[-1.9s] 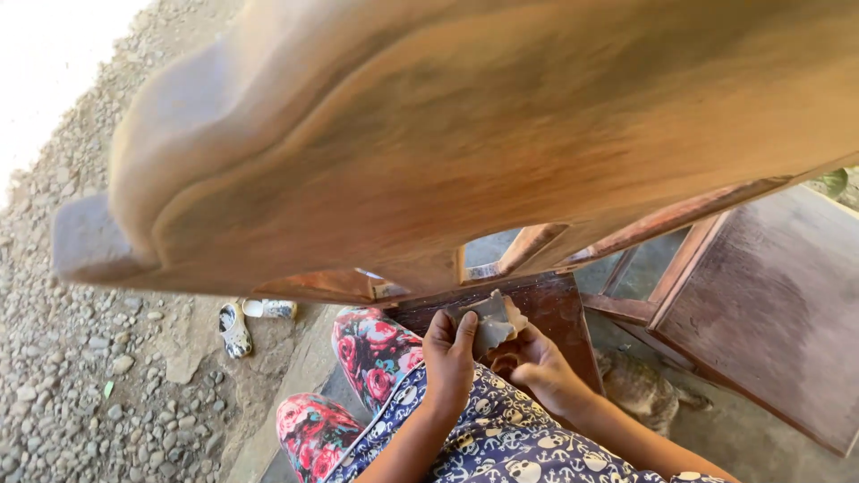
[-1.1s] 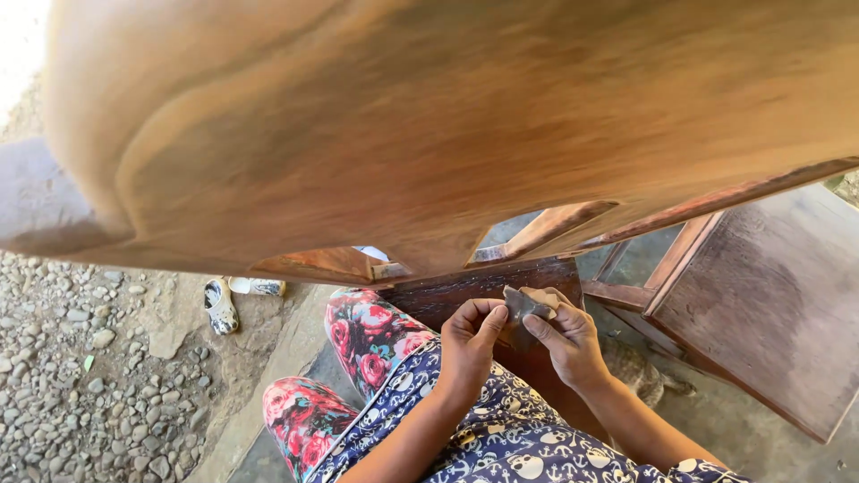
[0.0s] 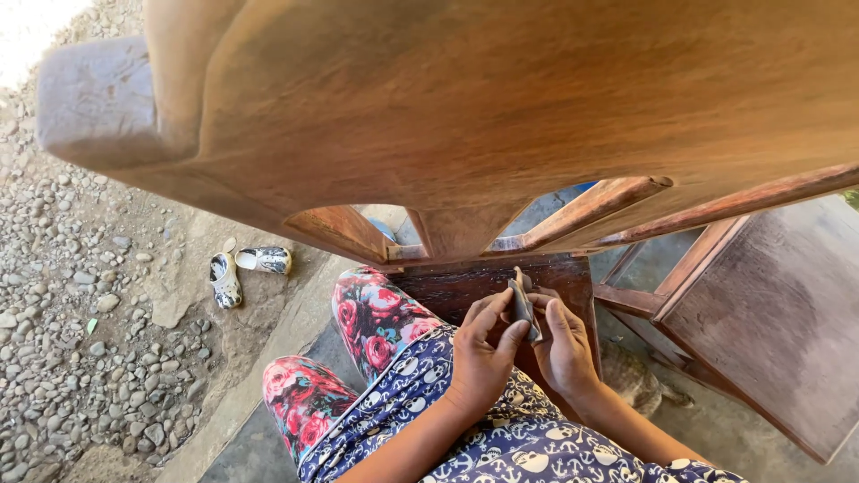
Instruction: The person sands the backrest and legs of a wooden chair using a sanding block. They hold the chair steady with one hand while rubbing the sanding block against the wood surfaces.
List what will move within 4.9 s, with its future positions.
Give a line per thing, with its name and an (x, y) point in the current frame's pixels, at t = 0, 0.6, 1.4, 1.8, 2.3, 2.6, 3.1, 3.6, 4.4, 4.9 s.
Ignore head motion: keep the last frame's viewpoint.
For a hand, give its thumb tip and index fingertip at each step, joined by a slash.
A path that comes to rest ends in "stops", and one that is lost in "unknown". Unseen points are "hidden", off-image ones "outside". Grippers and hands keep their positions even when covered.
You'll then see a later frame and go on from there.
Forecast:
worn gray-brown sandpaper piece: (523, 307) (517, 272) (518, 248) (514, 247) (519, 234) (513, 238) (504, 254) (503, 250) (507, 245) (520, 291)
left hand: (521, 327)/(510, 290) (504, 283)/(494, 262) (497, 266)/(514, 223) (507, 280)/(514, 233) (514, 261)/(514, 219) (493, 260)/(502, 224) (488, 261)/(490, 234) (481, 260)/(490, 235) (486, 255)/(492, 234) (505, 314)/(506, 272)
right hand: (554, 304)/(521, 297) (512, 292)/(515, 313) (521, 266)/(524, 276) (515, 278)/(526, 291) (512, 256)/(523, 276) (513, 259)/(520, 286) (502, 285)/(497, 299) (509, 251)/(503, 275) (508, 258)/(492, 269) (522, 314)/(524, 318)

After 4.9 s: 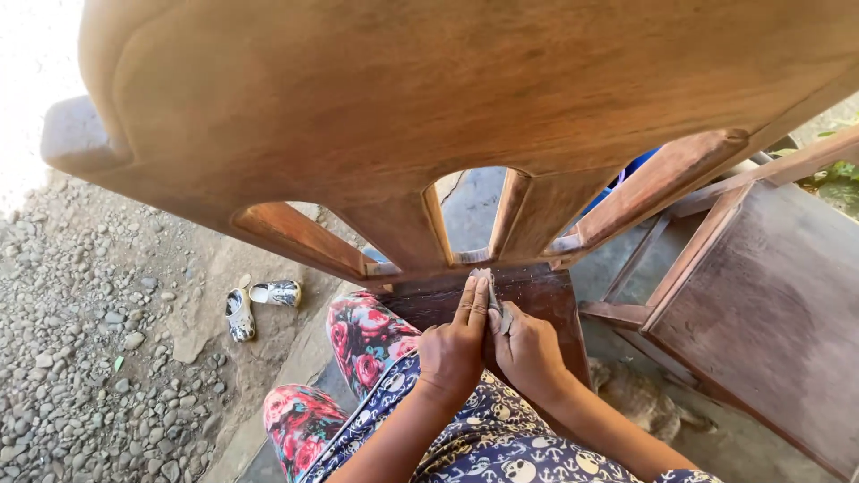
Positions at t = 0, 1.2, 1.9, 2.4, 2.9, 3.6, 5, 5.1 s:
worn gray-brown sandpaper piece: (491, 295) (484, 255) (458, 313) (488, 270) (467, 303) (456, 338) (492, 327) (486, 326)
left hand: (480, 319)/(476, 278) (493, 286)/(480, 253) (451, 350)/(443, 304) (485, 296)/(473, 250) (457, 332)/(470, 328) (444, 353)/(451, 350) (475, 320)/(472, 315) (471, 319)/(469, 318)
right hand: (493, 317)/(496, 321) (568, 223)/(569, 217) (619, 228)/(622, 204) (629, 218)/(641, 201) (558, 249)/(569, 219) (564, 288)/(573, 251) (491, 354)/(499, 334) (494, 347)/(502, 334)

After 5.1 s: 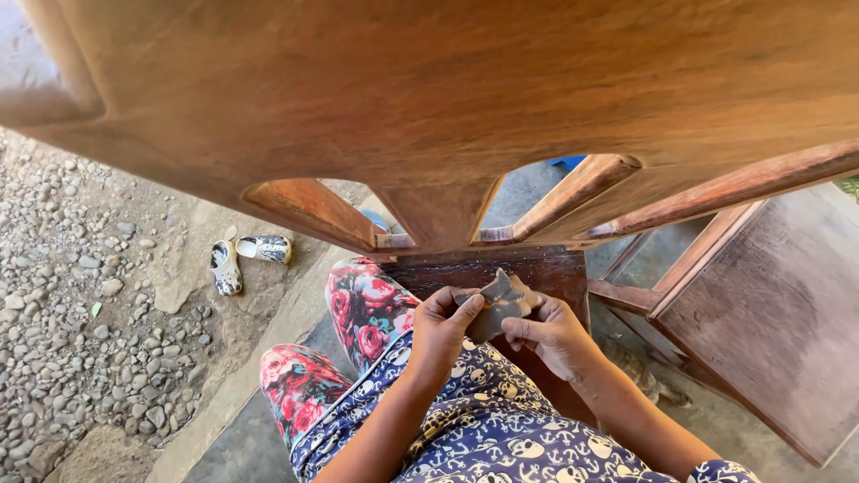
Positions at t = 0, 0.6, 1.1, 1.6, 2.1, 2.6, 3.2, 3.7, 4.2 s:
worn gray-brown sandpaper piece: (498, 306) (482, 293) (487, 285) (483, 293) (482, 299) (484, 300) (481, 300) (484, 299) (488, 308)
small sandpaper scrap: hidden hidden (524, 262) (486, 236) (488, 232) (491, 224) (528, 273) (516, 287) (489, 296)
left hand: (483, 298)/(480, 296) (485, 293)/(480, 298) (477, 294)/(472, 294) (478, 300)/(472, 300) (479, 307)/(472, 304) (478, 310)/(473, 305) (472, 308)/(471, 300) (477, 303)/(474, 284) (497, 319)/(487, 311)
right hand: (504, 327)/(512, 315) (493, 326)/(503, 312) (529, 273)/(531, 271) (489, 256)/(485, 234) (497, 261)/(487, 239) (491, 249)/(482, 224) (543, 285)/(538, 291) (525, 297)/(529, 301) (497, 312)/(499, 297)

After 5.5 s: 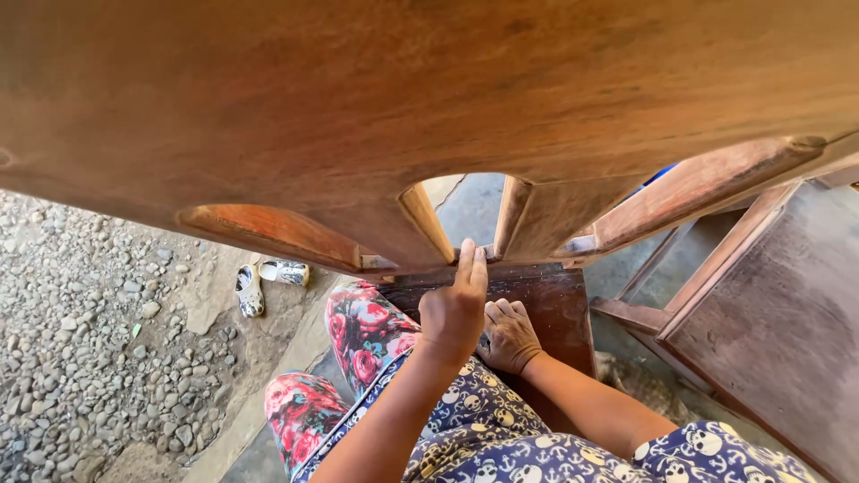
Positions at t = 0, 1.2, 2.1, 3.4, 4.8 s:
small sandpaper scrap: (470, 247) (365, 277) (373, 301) (376, 255) (361, 259)
left hand: (463, 287)/(478, 248) (369, 286)/(369, 287) (378, 300)/(369, 306) (381, 292)/(381, 257) (355, 289)/(369, 262)

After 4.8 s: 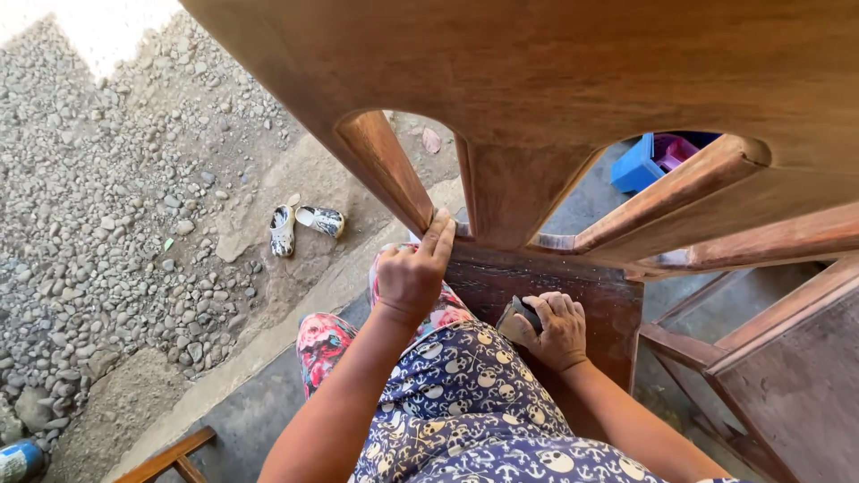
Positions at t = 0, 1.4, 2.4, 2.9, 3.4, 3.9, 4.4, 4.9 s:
small sandpaper scrap: (444, 215) (487, 126) (462, 195) (472, 211) (472, 217) (477, 155) (478, 124) (481, 168)
left hand: (429, 243)/(453, 218) (483, 183)/(481, 137) (472, 242)/(467, 209) (474, 239)/(478, 211) (467, 241)/(474, 217) (473, 209)/(469, 165) (483, 155)/(483, 124) (479, 217)/(481, 179)

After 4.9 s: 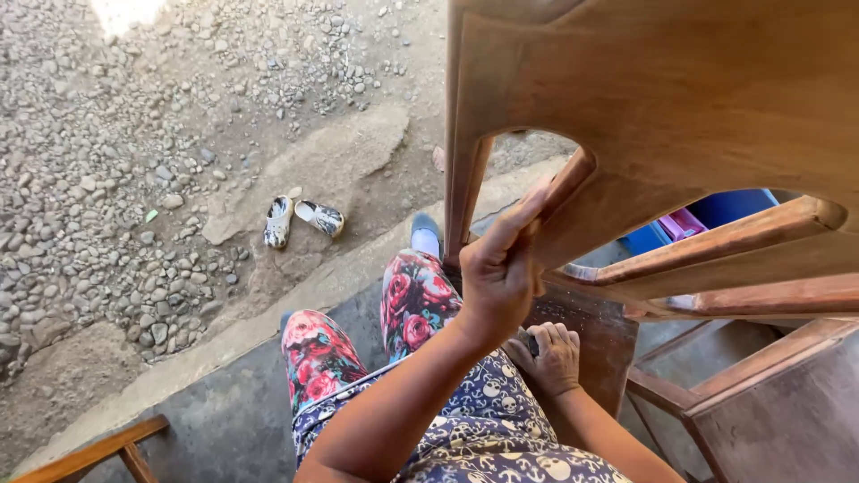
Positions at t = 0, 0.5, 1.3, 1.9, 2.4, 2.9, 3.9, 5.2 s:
worn gray-brown sandpaper piece: (525, 343) (525, 337) (530, 344) (524, 339) (524, 338) (530, 343) (519, 337) (527, 306)
small sandpaper scrap: (548, 192) (507, 240) (543, 194) (530, 203) (529, 209) (567, 154) (508, 238) (533, 323)
left hand: (534, 236)/(548, 202) (504, 262)/(509, 240) (537, 239)/(544, 206) (524, 240)/(529, 215) (518, 236)/(525, 217) (556, 188)/(567, 144) (502, 264)/(508, 241) (517, 317)/(519, 314)
right hand: (510, 341)/(530, 332) (515, 339)/(531, 319) (514, 341)/(533, 329) (512, 338)/(527, 321) (509, 338)/(524, 321) (510, 342)/(530, 324) (512, 335)/(529, 319) (521, 304)/(529, 293)

